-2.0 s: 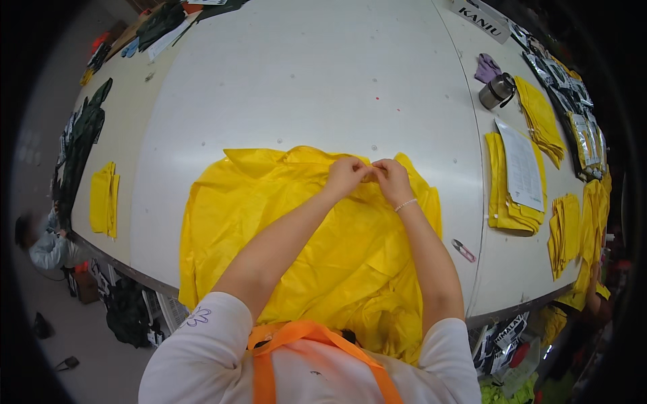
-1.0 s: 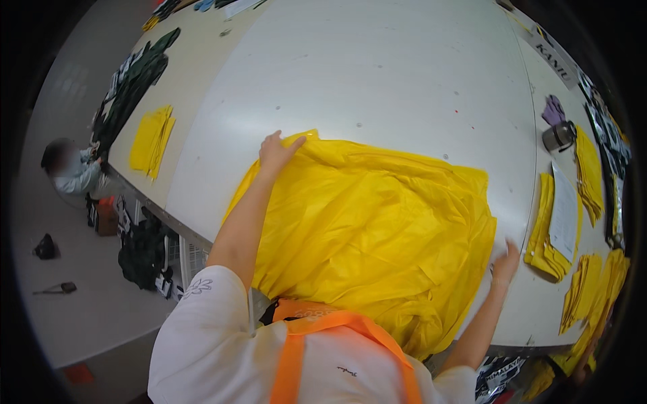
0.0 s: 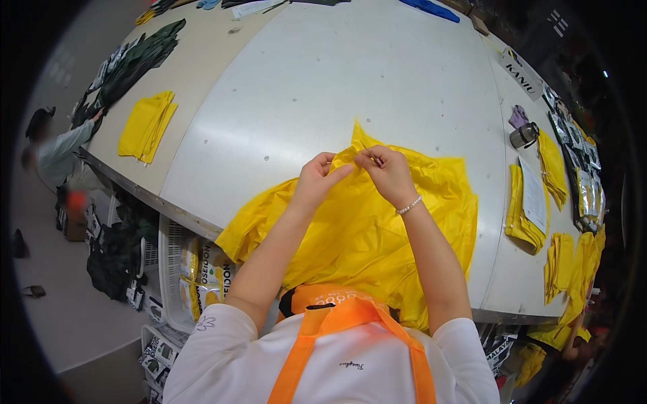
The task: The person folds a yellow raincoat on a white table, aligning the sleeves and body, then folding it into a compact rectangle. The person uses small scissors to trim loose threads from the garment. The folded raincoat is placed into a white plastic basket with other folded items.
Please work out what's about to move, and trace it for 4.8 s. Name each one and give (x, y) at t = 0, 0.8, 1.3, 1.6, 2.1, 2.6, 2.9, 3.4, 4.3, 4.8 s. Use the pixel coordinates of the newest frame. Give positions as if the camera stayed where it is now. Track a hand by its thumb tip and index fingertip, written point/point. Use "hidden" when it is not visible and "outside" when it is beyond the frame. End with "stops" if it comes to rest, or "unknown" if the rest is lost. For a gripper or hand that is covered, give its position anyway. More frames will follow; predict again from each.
yellow raincoat: (359, 227) (360, 235) (356, 241) (355, 242) (356, 242) (355, 243) (356, 242) (361, 245) stops
small thread scissors: (370, 156) (384, 166) (375, 172) (373, 173) (372, 172) (387, 170) (387, 165) (398, 159) (397, 168) (395, 185)
left hand: (347, 164)/(347, 160) (352, 157)/(355, 160) (356, 162)/(359, 165) (356, 162)/(358, 165) (354, 162)/(358, 166) (361, 169)/(362, 172) (369, 173)/(367, 172) (371, 178)/(369, 175) (371, 178)/(369, 177) (365, 169)/(366, 170)
right hand: (357, 161)/(361, 158) (383, 169)/(385, 162) (370, 171)/(380, 163) (370, 171)/(379, 164) (370, 170)/(376, 165) (370, 163)/(373, 158) (381, 161)/(383, 156) (396, 156)/(396, 149) (398, 163)/(399, 156) (389, 183)/(397, 177)

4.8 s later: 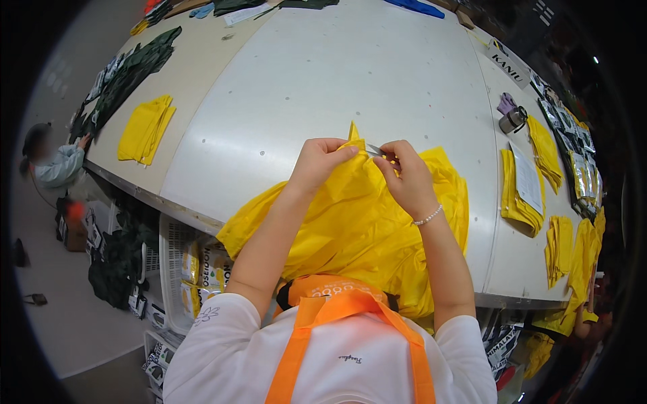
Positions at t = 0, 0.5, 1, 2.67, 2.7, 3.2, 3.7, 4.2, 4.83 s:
small thread scissors: (380, 153) (373, 149) (382, 149) hidden hidden (379, 160) (377, 160) (392, 157) (394, 152)
left hand: (355, 148)/(356, 150) (359, 151)/(360, 153) (363, 159)/(364, 157) (361, 166)/(362, 159) (361, 167)/(363, 160) (363, 169)/(364, 162) (363, 169)/(360, 166) (352, 156)/(352, 153) (335, 169)/(334, 166)
right hand: (378, 159)/(385, 154) (371, 155)/(378, 151) (369, 154)/(373, 150) (389, 162)/(392, 167) (388, 163)/(392, 167) (385, 163)/(389, 165) (381, 165)/(386, 163) (372, 157)/(379, 155) (379, 154)/(382, 151)

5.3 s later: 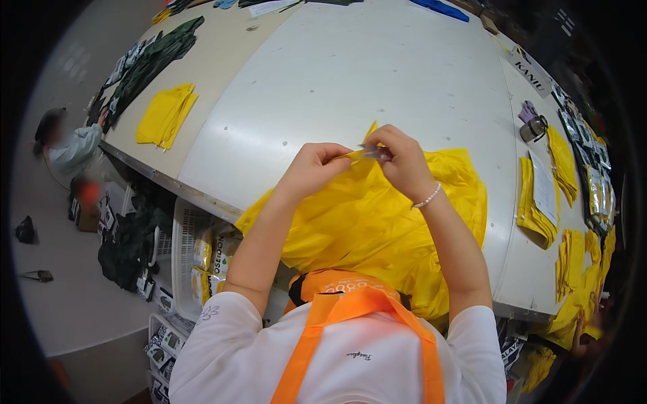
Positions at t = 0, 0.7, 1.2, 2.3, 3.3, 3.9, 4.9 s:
small thread scissors: (376, 153) (384, 132) (414, 125) (393, 141) (400, 139) (399, 141) (408, 139)
left hand: (346, 163)/(354, 156) (327, 150)/(334, 125) (366, 136)/(365, 138) (376, 145)/(378, 138) (384, 151)/(382, 159) (381, 145)/(383, 150) (373, 134)/(376, 139)
right hand: (382, 153)/(372, 147) (371, 140)/(365, 138) (394, 123)/(389, 120) (392, 149)/(398, 142) (400, 146)/(399, 139) (397, 148)/(404, 142) (395, 138)/(394, 140)

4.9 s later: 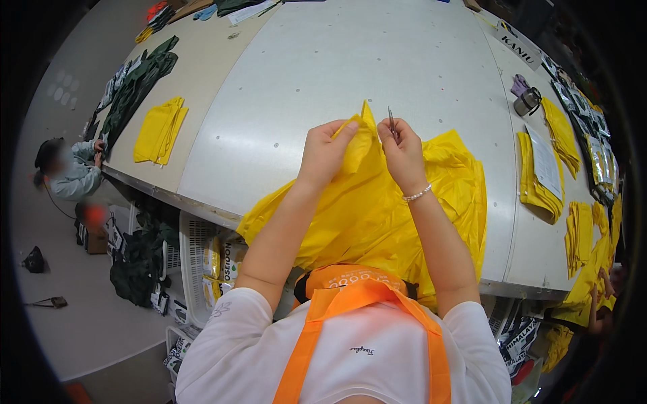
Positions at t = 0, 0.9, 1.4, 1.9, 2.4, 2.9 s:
small thread scissors: (392, 125) (373, 133) (372, 133) (372, 132) (392, 122) (392, 135)
left hand: (355, 125)/(360, 129) (357, 126)/(348, 114) (355, 127)/(344, 114) (355, 128)/(346, 115) (359, 132)/(356, 122) (354, 127)/(351, 119)
right hand: (379, 126)/(378, 129) (372, 139)/(378, 134) (368, 138)/(376, 134) (369, 137)/(377, 132) (382, 118)/(380, 123) (372, 135)/(378, 134)

